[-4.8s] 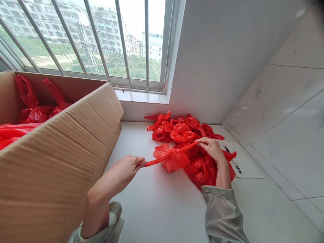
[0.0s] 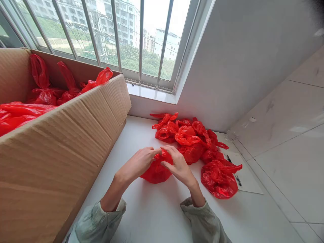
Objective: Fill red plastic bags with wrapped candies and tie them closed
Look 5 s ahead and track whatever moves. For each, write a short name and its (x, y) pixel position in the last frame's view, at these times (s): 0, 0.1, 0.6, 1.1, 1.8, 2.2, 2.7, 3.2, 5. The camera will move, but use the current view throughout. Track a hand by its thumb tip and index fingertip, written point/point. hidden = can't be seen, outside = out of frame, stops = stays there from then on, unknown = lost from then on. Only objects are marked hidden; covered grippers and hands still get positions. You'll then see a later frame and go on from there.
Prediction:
red plastic bag: (157, 169) (158, 172) (163, 165) (164, 170) (166, 165) (168, 166) (168, 167) (167, 167) (166, 158)
left hand: (149, 158)/(161, 161) (147, 158)/(156, 162) (137, 155)/(142, 155) (154, 158)/(155, 163) (142, 161)/(146, 165) unknown
right hand: (164, 162)/(159, 151) (166, 159)/(161, 158) (186, 157)/(183, 156) (174, 155)/(172, 156) (193, 145)/(195, 143) (200, 150)/(199, 143) (176, 155)/(171, 156) (177, 181)/(182, 147) (179, 160)/(171, 155)

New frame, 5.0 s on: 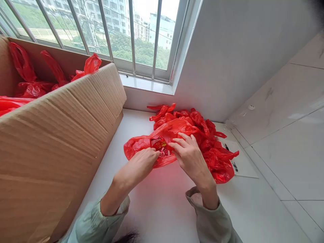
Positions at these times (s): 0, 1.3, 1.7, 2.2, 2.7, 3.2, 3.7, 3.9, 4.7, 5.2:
red and white wrapped candy: (164, 153) (163, 154) (164, 151) (165, 148) (165, 148) (169, 147) stops
left hand: (150, 160)/(156, 166) (166, 155)/(165, 151) (160, 149)/(158, 157) (166, 152)/(166, 150) (166, 150)/(165, 153) (159, 144)/(168, 148) (160, 139)/(163, 146) (166, 140)/(163, 147) (167, 138)/(161, 144) (172, 146)/(169, 146)
right hand: (175, 150)/(168, 145) (172, 157)/(172, 158) (170, 151)/(169, 153) (171, 149)/(169, 150) (171, 149)/(166, 149) (174, 143)/(170, 138) (178, 145)/(179, 142) (177, 145)/(177, 142) (178, 142)/(181, 146) (176, 143)/(179, 147)

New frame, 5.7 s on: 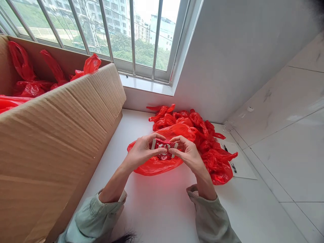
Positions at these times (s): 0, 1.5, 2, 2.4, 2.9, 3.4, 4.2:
red and white wrapped candy: (164, 146) (154, 162) stops
right hand: (169, 148)/(171, 144) (166, 153)/(165, 152) (169, 147)/(168, 147) (169, 149)/(169, 149) (172, 146)/(171, 148) (172, 148)/(172, 145) (174, 149)/(173, 145)

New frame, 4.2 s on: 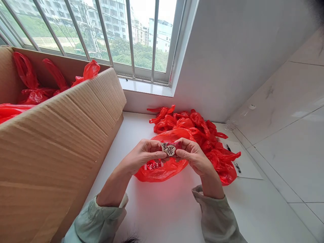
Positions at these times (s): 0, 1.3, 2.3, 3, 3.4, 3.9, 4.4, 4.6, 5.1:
maroon candy with round cream label: (170, 150) (165, 144) (171, 149) (171, 149) (173, 147) (171, 145) (168, 147) (169, 145) (171, 160)
left hand: (169, 153)/(168, 157) (175, 146)/(172, 144) (172, 148)/(171, 149) (170, 147)/(170, 149) (173, 151)/(173, 148) (171, 148)/(171, 144) (169, 148)/(169, 148) (165, 145)/(167, 144) (156, 142)/(163, 144)
right hand: (175, 151)/(173, 147) (173, 150)/(171, 148) (174, 148)/(174, 147) (175, 149)/(175, 147) (176, 146)/(176, 145) (174, 144)/(174, 142) (172, 147)/(172, 144) (173, 143)/(171, 142) (173, 153)/(171, 154)

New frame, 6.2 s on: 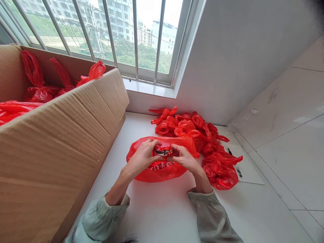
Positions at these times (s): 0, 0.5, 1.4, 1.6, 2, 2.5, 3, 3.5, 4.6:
red candy packet with wedding couple and gold lettering: (164, 152) (165, 156) (166, 157) (166, 157) (169, 153) (166, 146) (168, 147) (170, 145) (164, 165)
left hand: (164, 156)/(162, 149) (166, 159)/(163, 156) (165, 145)/(159, 155) (165, 143)/(159, 155) (169, 157)/(169, 143) (168, 153)/(163, 138) (170, 157)/(169, 147) (171, 155)/(171, 148) (150, 141)/(152, 142)
right hand: (166, 158)/(165, 153) (171, 150)/(175, 154) (175, 143)/(180, 151) (176, 144)/(181, 151) (179, 141)/(182, 146) (179, 146)/(181, 146) (182, 143)/(182, 143) (179, 143)/(175, 138) (166, 159)/(169, 159)

